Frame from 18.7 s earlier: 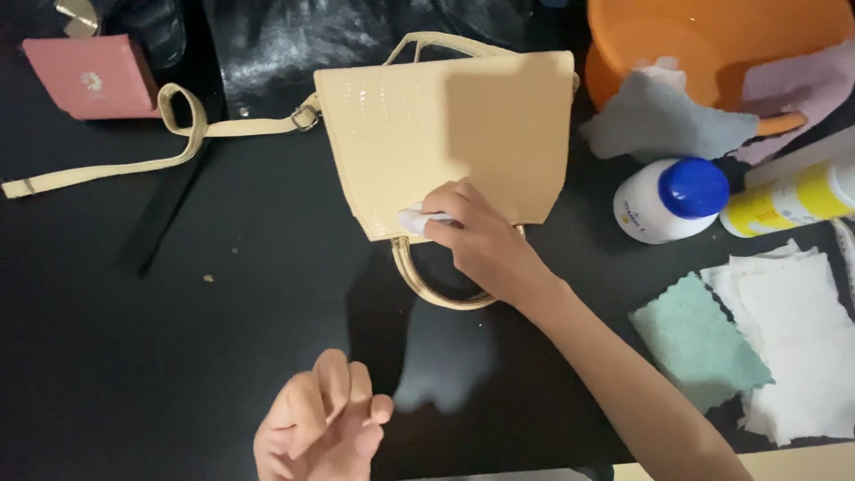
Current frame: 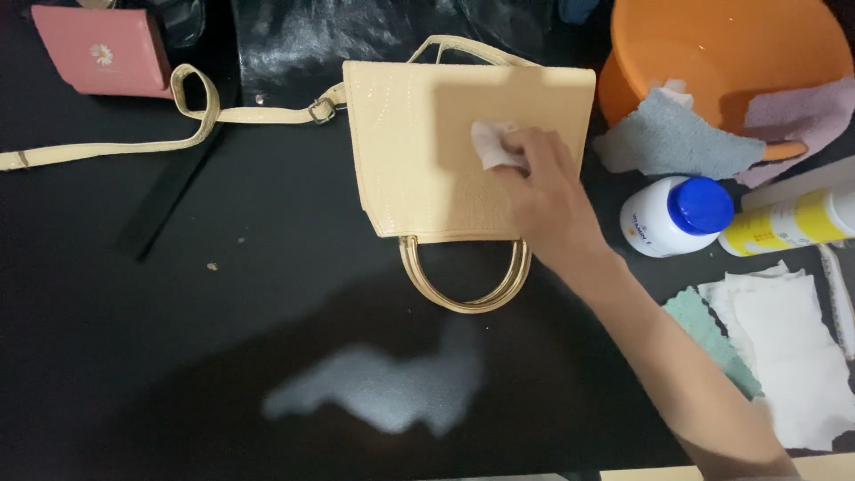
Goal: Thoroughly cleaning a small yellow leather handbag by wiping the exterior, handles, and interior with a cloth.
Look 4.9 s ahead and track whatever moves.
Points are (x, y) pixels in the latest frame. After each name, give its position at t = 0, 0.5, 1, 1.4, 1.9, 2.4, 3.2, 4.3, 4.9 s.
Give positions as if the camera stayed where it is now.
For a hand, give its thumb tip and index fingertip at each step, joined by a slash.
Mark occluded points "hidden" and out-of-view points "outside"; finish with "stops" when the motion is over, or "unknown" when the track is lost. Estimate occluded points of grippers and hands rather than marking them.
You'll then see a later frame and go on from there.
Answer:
small white wiping cloth: (493, 144) (464, 206) (472, 213) (467, 197) (475, 180) (450, 203) (494, 78) (554, 66) (479, 157)
right hand: (488, 152)/(495, 165) (480, 212)/(478, 231) (491, 223)/(486, 218) (485, 210)/(482, 205) (492, 190)/(489, 196) (474, 187)/(469, 209) (471, 118)/(477, 114) (530, 115)/(536, 84) (498, 178)/(487, 173)

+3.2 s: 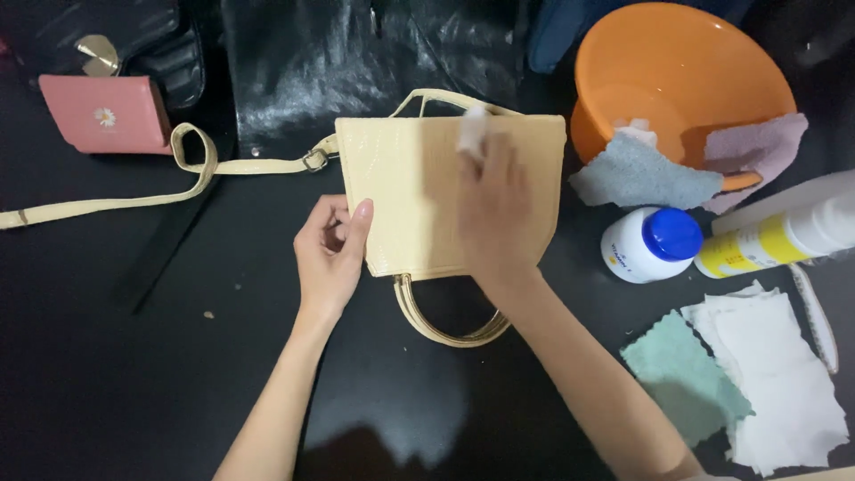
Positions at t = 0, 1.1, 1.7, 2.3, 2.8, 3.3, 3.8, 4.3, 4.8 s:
small white wiping cloth: (473, 131) (526, 117) (464, 199) (508, 230) (522, 239) (528, 214) (520, 250) (539, 219) (540, 224)
right hand: (455, 166)/(460, 162) (508, 160)/(511, 133) (483, 217)/(473, 213) (522, 242)/(523, 244) (531, 262)/(537, 267) (529, 239)/(532, 244) (533, 272)/(534, 278) (558, 250)/(555, 257) (552, 247)/(553, 259)

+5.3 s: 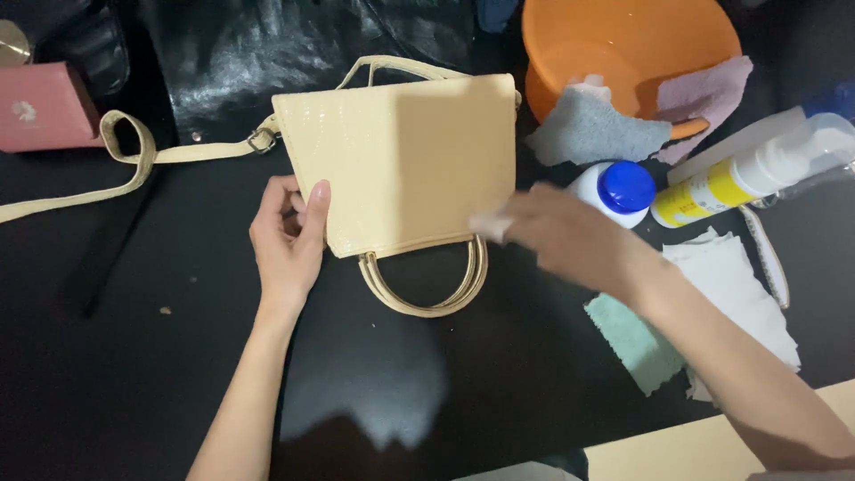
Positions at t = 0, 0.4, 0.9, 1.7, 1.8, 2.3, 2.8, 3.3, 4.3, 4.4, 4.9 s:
small white wiping cloth: (490, 227) (486, 231) (487, 234) (474, 158) (465, 202) (453, 170) (455, 101) (448, 116) (510, 150) (508, 190) (535, 257)
left hand: (316, 186)/(317, 195) (316, 187)/(317, 195) (317, 188)/(316, 198) (316, 188)/(316, 196) (317, 188)/(316, 197) (317, 188)/(316, 199) (321, 188)/(318, 199) (317, 188)/(317, 200) (339, 193)/(277, 163) (340, 193)/(278, 163) (403, 310)/(395, 297)
right hand: (518, 233)/(509, 239) (514, 244)/(513, 250) (515, 248)/(520, 250) (488, 178)/(503, 192) (475, 207)/(496, 220) (463, 179)/(486, 197) (488, 124)/(484, 135) (455, 183)/(468, 183) (525, 194)/(522, 184) (526, 233)/(523, 222) (556, 277)/(543, 289)

